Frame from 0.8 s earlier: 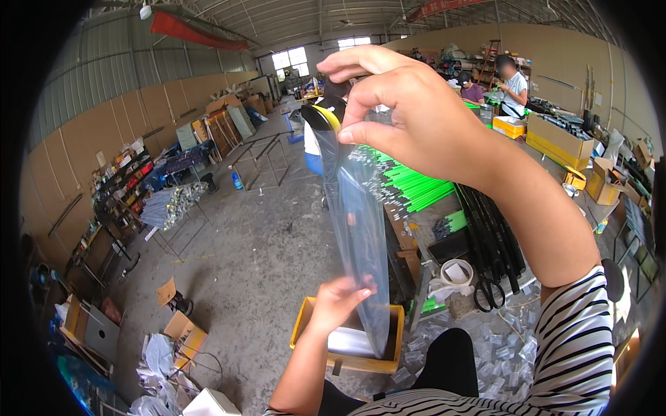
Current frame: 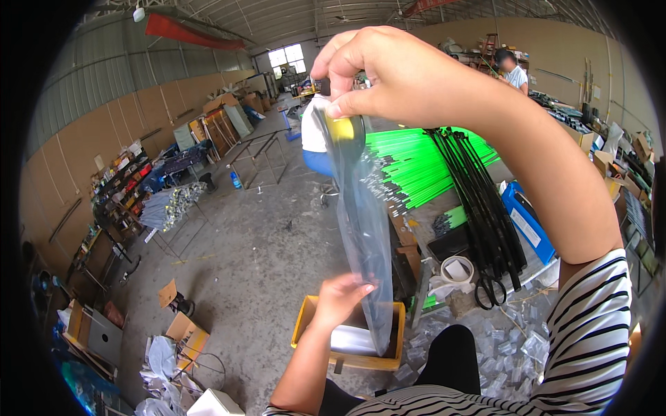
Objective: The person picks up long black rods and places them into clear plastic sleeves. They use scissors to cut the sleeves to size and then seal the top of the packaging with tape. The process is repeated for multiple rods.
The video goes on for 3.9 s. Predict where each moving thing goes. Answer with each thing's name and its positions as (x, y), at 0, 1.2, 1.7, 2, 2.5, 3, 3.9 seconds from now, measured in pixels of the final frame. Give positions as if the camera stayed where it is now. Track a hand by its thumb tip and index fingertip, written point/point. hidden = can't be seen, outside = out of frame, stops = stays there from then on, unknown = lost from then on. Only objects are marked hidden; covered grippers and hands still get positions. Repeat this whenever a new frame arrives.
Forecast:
clear plastic sleeve: (360, 218) (361, 220) (361, 221) (358, 214) (357, 212) (348, 211) (344, 248)
long black rod with yellow label: (353, 224) (355, 232) (356, 233) (355, 231) (358, 244) (352, 241) (342, 255)
left hand: (369, 289)/(371, 279) (369, 299)/(372, 291) (370, 298)/(371, 292) (369, 294)/(370, 288) (369, 292)/(369, 285) (363, 287)/(363, 279) (368, 313)/(367, 306)
right hand: (333, 94)/(347, 83) (307, 92)/(330, 96) (344, 125)/(346, 120) (339, 105)/(346, 94) (335, 60)/(356, 73) (357, 31)/(357, 10) (342, 250)/(338, 240)

